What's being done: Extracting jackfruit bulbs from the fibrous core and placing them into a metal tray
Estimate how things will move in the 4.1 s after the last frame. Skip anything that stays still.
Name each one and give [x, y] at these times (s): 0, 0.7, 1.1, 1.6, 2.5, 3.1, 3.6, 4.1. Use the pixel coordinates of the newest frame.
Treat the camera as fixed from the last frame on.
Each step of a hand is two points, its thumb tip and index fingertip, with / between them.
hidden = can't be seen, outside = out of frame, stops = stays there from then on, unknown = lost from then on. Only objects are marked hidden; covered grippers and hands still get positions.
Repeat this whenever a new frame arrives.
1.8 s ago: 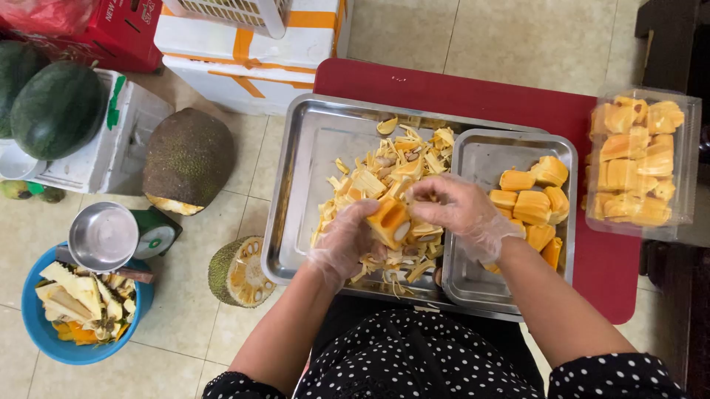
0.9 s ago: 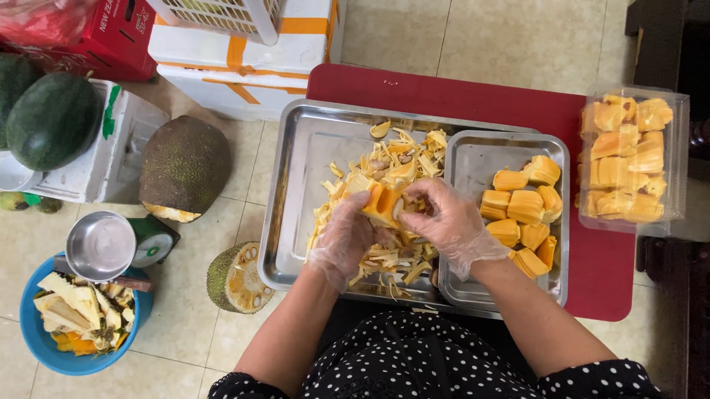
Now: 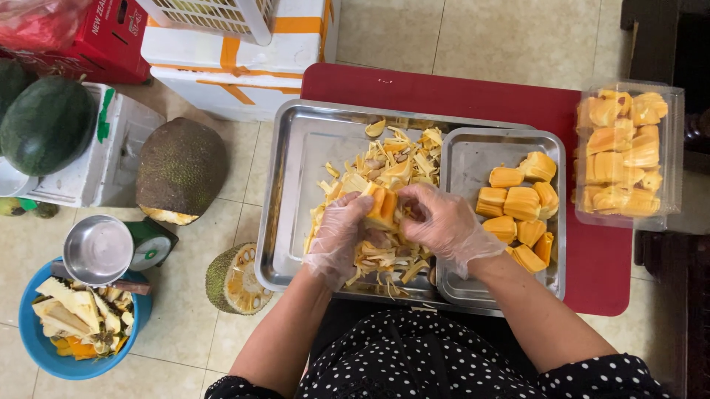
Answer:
yellow jackfruit bulb: [383, 207] [382, 207] [382, 212] [377, 219] [375, 214] [393, 234] [397, 233] [392, 222]
pale jackfruit seed: hidden hidden hidden hidden [453, 169] [480, 173] stops
left hand: [372, 200]/[377, 204] [375, 198]/[376, 204] [368, 196]/[374, 199] [365, 198]/[383, 206] [383, 234]/[378, 198] [389, 246]/[388, 215] [391, 245]/[396, 210] [393, 231]/[389, 196]
right hand: [392, 220]/[397, 197] [399, 214]/[396, 213] [410, 216]/[400, 207] [410, 209]/[408, 201] [412, 206]/[421, 216] [412, 227]/[411, 225] [413, 225]/[419, 229] [408, 224]/[414, 222]

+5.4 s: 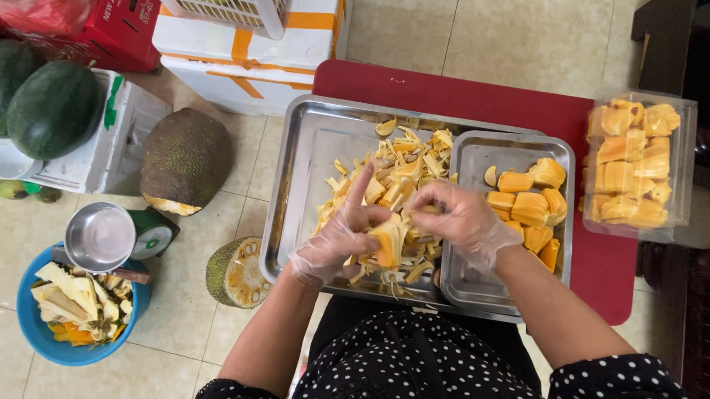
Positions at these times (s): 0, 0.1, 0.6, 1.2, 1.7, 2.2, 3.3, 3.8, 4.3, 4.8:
yellow jackfruit bulb: [388, 239] [390, 235] [384, 214] [390, 219] [389, 219] [394, 225] [400, 216] [396, 206] [401, 210] [400, 213]
left hand: [382, 253]/[370, 169] [387, 248]/[366, 169] [386, 233]/[352, 154] [388, 235]/[378, 155] [388, 240]/[378, 160] [398, 241]/[384, 165] [408, 228]/[369, 156] [399, 211]/[356, 159] [401, 214]/[362, 167] [396, 217]/[362, 171]
right hand: [409, 217]/[412, 212] [407, 213]/[413, 211] [419, 207]/[414, 193] [404, 226]/[402, 222] [404, 226]/[408, 227] [406, 225]/[410, 229] [424, 211]/[418, 202] [410, 222]/[412, 214] [414, 217]/[419, 221] [419, 217]/[415, 212]

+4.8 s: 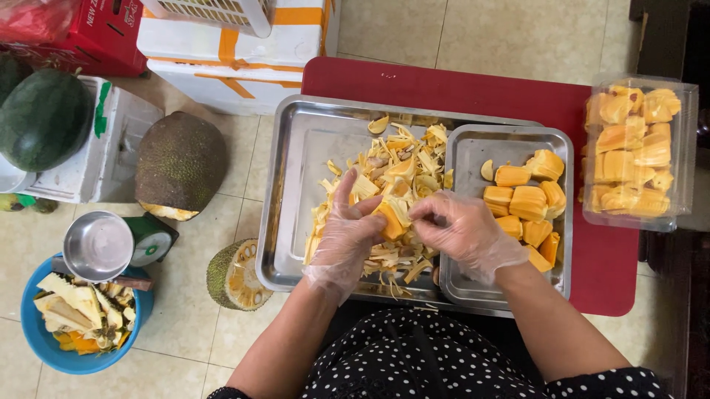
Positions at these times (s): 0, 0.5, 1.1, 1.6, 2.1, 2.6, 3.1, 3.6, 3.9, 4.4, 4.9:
yellow jackfruit bulb: [393, 217] [391, 220] [391, 254] [360, 214] [362, 213] [373, 214] [367, 217] [364, 228] [364, 226] [372, 223] [361, 214]
left hand: [389, 222]/[354, 174] [396, 223]/[353, 170] [386, 249]/[389, 195] [354, 220]/[336, 172] [358, 217]/[334, 173] [359, 211]/[359, 202] [388, 234]/[369, 194] [380, 253]/[353, 177] [374, 245]/[338, 172] [378, 242]/[351, 178] [377, 230]/[325, 164]
right hand: [413, 220]/[408, 216] [409, 224]/[405, 214] [419, 208]/[414, 219] [415, 189]/[402, 178] [378, 220]/[380, 216] [393, 221]/[393, 218] [400, 212]/[405, 220] [399, 203]/[395, 201] [406, 197]/[396, 170] [367, 234]/[387, 228] [416, 195]/[428, 202]

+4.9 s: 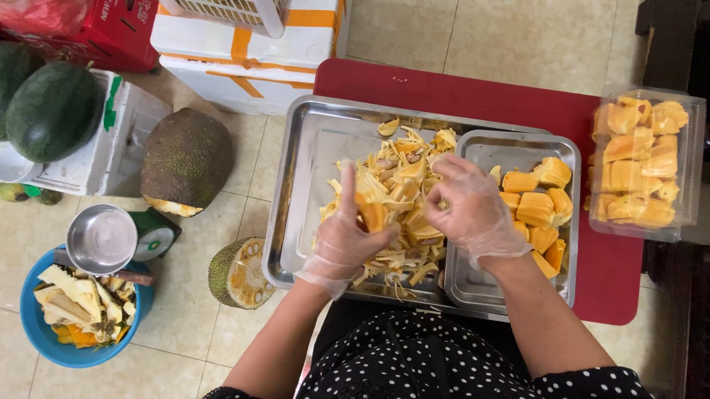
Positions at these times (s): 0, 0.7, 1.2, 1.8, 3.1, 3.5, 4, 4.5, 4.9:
yellow jackfruit bulb: [372, 214] [376, 217] [367, 207] [379, 204] [384, 211] [385, 227] [387, 231] [394, 226] [393, 228]
left hand: [387, 230]/[338, 163] [399, 245]/[347, 171] [368, 210]/[359, 170] [384, 213]/[367, 170] [402, 218]/[383, 185] [392, 219]/[389, 191] [389, 228]/[383, 188] [394, 230]/[402, 195] [396, 240]/[398, 210]
right hand: [427, 197]/[439, 204] [413, 205]/[417, 212] [410, 211]/[410, 210] [394, 222]/[398, 217] [400, 221]/[404, 227] [420, 199]/[420, 204] [393, 215]/[395, 198] [413, 194]/[417, 189] [418, 192]/[423, 187]

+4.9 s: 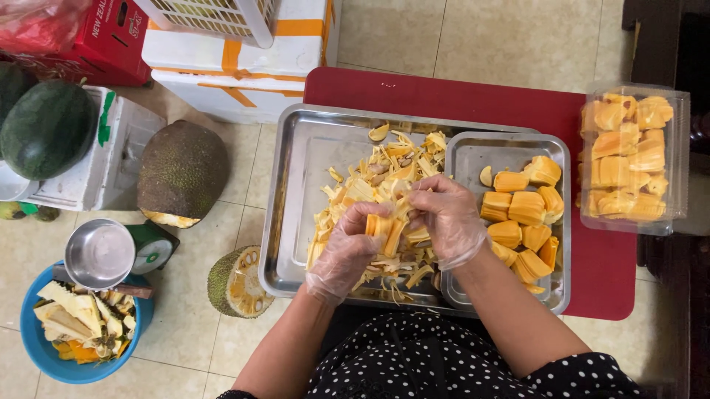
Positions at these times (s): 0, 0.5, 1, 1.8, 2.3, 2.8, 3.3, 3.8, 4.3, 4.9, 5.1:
yellow jackfruit bulb: [384, 232] [370, 224] [372, 215] [321, 207] [342, 204] [352, 208] [371, 209] [446, 256] [526, 237] stops
pale jackfruit seed: [486, 176] [486, 176] [486, 176] [486, 176] [486, 176] [486, 176] [486, 176] [486, 176] [486, 176] [459, 178] hidden
left hand: [386, 244]/[388, 214] [367, 229]/[377, 198] [379, 238]/[359, 174] [305, 217]/[317, 175] [324, 213]/[337, 182] [340, 217]/[343, 186] [354, 216]/[360, 183] [465, 286]/[424, 208] [386, 246]/[373, 209] [339, 252]/[330, 221] [340, 253]/[334, 225]
right hand: [408, 196]/[412, 190] [398, 207]/[402, 181] [385, 210]/[392, 207] [391, 205]/[402, 210] [371, 228]/[385, 188] [425, 215]/[424, 169] [401, 238]/[420, 194] [442, 289]/[452, 240] [549, 222]/[558, 194] [461, 197]/[453, 179] [436, 189]/[420, 160]

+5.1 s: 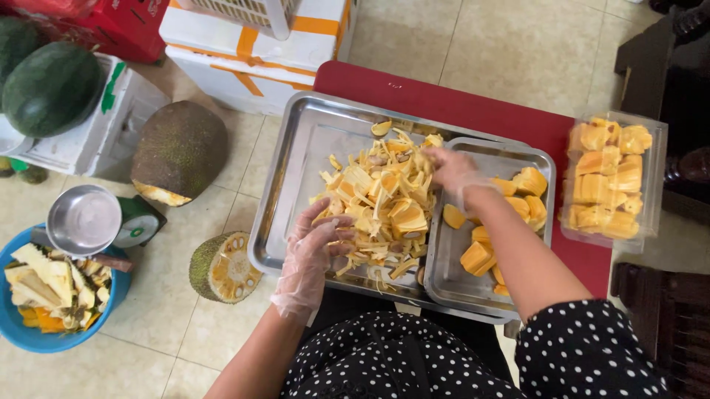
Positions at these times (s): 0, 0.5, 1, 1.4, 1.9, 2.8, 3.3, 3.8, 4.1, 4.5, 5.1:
fibrous jackfruit chunk: [407, 216] [407, 216] [404, 214] [402, 226] [420, 228] [403, 226] [403, 227] [402, 224] [403, 223] [399, 213] [396, 219]
left hand: [333, 227]/[329, 202] [325, 226]/[331, 217] [348, 228]/[350, 217] [358, 237]/[361, 227] [418, 261]/[387, 221] [409, 246]/[400, 214] [408, 252]/[402, 221] [404, 243]/[400, 217] [405, 238]/[403, 213] [408, 227]/[402, 208] [408, 233]/[397, 210]
right hand: [429, 183]/[417, 155] [418, 145]/[410, 124] [390, 235]/[412, 212] [399, 247]/[411, 196] [425, 247]/[433, 210] [408, 241]/[407, 219] [409, 247]/[407, 223] [411, 241]/[408, 218] [413, 240]/[411, 215] [414, 227]/[405, 204] [407, 221]/[399, 205]

